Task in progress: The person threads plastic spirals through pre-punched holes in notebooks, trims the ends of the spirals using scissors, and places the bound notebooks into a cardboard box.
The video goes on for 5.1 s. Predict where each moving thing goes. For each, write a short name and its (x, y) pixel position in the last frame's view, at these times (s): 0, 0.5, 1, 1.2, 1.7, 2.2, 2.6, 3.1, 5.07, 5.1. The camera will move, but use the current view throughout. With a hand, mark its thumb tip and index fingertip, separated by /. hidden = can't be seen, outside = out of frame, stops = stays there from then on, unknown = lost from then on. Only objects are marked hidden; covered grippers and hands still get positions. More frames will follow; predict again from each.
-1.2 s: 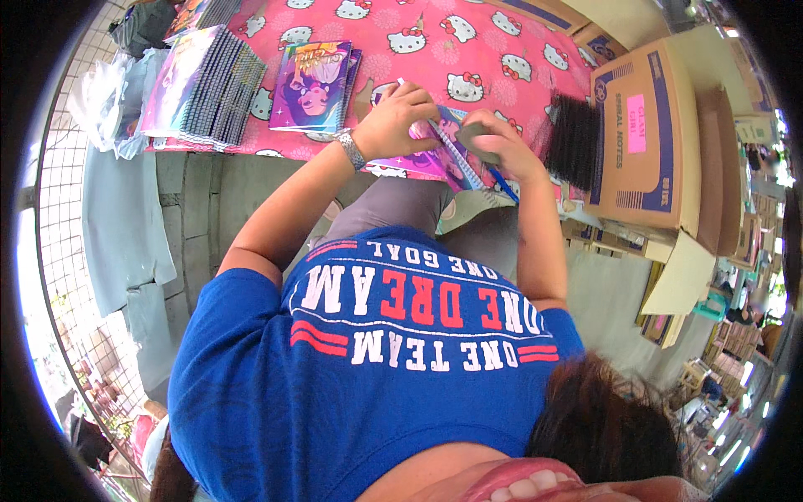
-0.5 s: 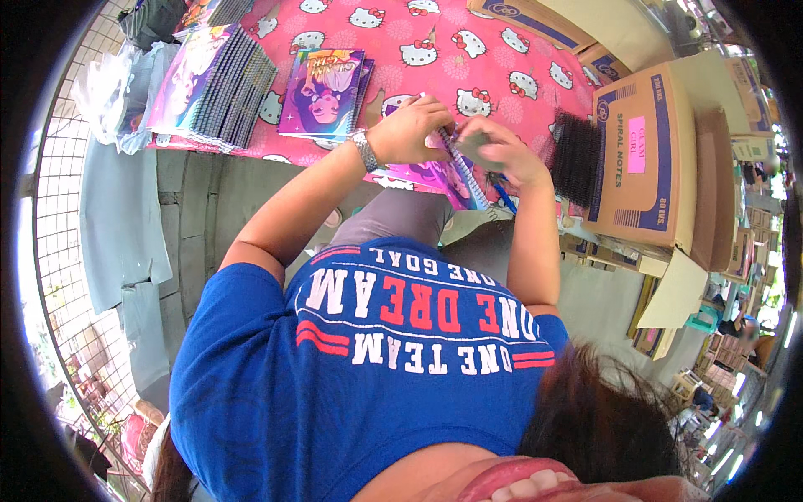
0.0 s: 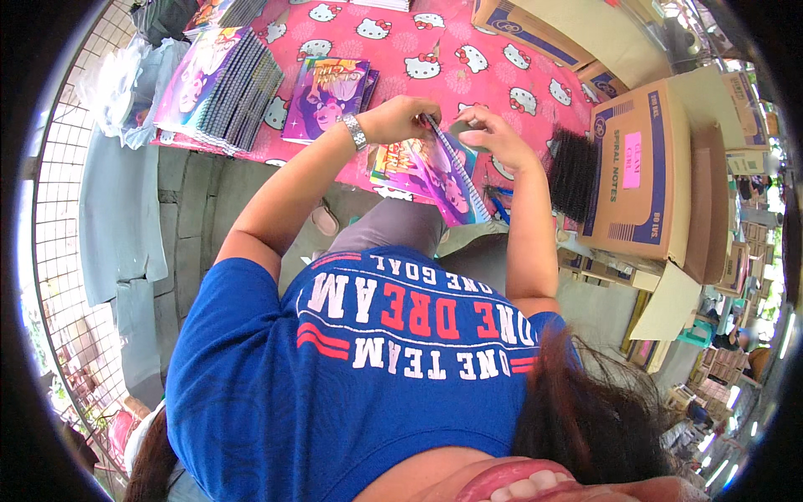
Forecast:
purple spiral notebook: (449, 173) (452, 138) (465, 139) (469, 141) (332, 86) (324, 97) stops
purple spiral notebook: (404, 168) (404, 168) (404, 168) (404, 168) (404, 168) (404, 168) (449, 173) (524, 190) (536, 178) (540, 178)
blue-handled cutters: (498, 201) (498, 201) (435, 165) (433, 167) (497, 192) (505, 208) stops
grey rubber pad: (465, 134) hidden hidden hidden (494, 139) (494, 139) (494, 139) (494, 139) (504, 166) (510, 179)
black spiral coil: hidden hidden hidden hidden hidden hidden (555, 154) (479, 177) (457, 175) (459, 176)
left hand: (429, 136)/(436, 121) (410, 127)/(408, 118) (414, 131)/(422, 112) (412, 139)/(424, 118) (292, 106)/(286, 98) (428, 131)/(436, 119) (438, 142)/(441, 125) (458, 156)/(464, 145) (449, 179)/(452, 165) (449, 179)/(453, 168)
right hand: (460, 137)/(456, 124) (491, 202)/(511, 179) (427, 176)/(449, 143) (425, 171)/(441, 145) (488, 194)/(504, 179) (545, 148)/(555, 152) (566, 141)/(566, 132) (508, 183)/(498, 164) (491, 174)/(482, 157) (503, 186)/(482, 166)

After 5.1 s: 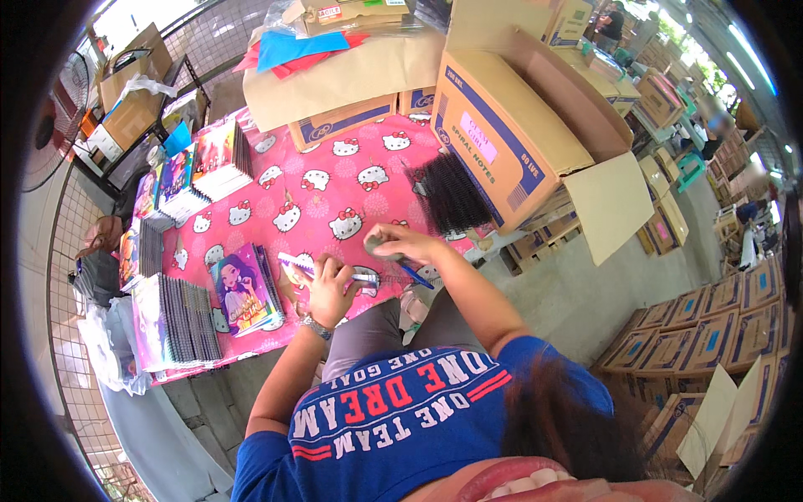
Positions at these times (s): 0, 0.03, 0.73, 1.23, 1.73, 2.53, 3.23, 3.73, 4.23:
purple spiral notebook: (329, 272) (331, 269) (343, 269) (340, 272) (329, 274) (332, 282) (309, 258) (289, 277) (284, 285)
blue-handled cutters: (413, 274) (413, 274) (413, 274) (413, 274) (413, 274) (413, 274) (413, 274) (413, 274) (346, 295)
grey rubber pad: (380, 246) (386, 254) (388, 263) (379, 259) (358, 259) (332, 254) (434, 177) (431, 188) (431, 188)
black spiral coil: (363, 277) (364, 277) (368, 282) (369, 278) (364, 276) (356, 271) (323, 235) (321, 230) (318, 236)
left hand: (360, 285)/(353, 275) (360, 285)/(354, 276) (366, 293)/(360, 277) (355, 285)/(347, 268) (350, 283)/(343, 266) (324, 271)/(318, 257) (297, 267)/(296, 268) (296, 261)/(296, 261) (304, 268)/(292, 259)
right hand: (378, 259)/(369, 250) (387, 262)/(370, 258) (390, 283)/(378, 276) (384, 259)/(366, 257) (363, 274)/(355, 265) (342, 253)/(329, 252) (420, 195)/(435, 172) (412, 286)/(407, 256) (348, 301)/(336, 278)

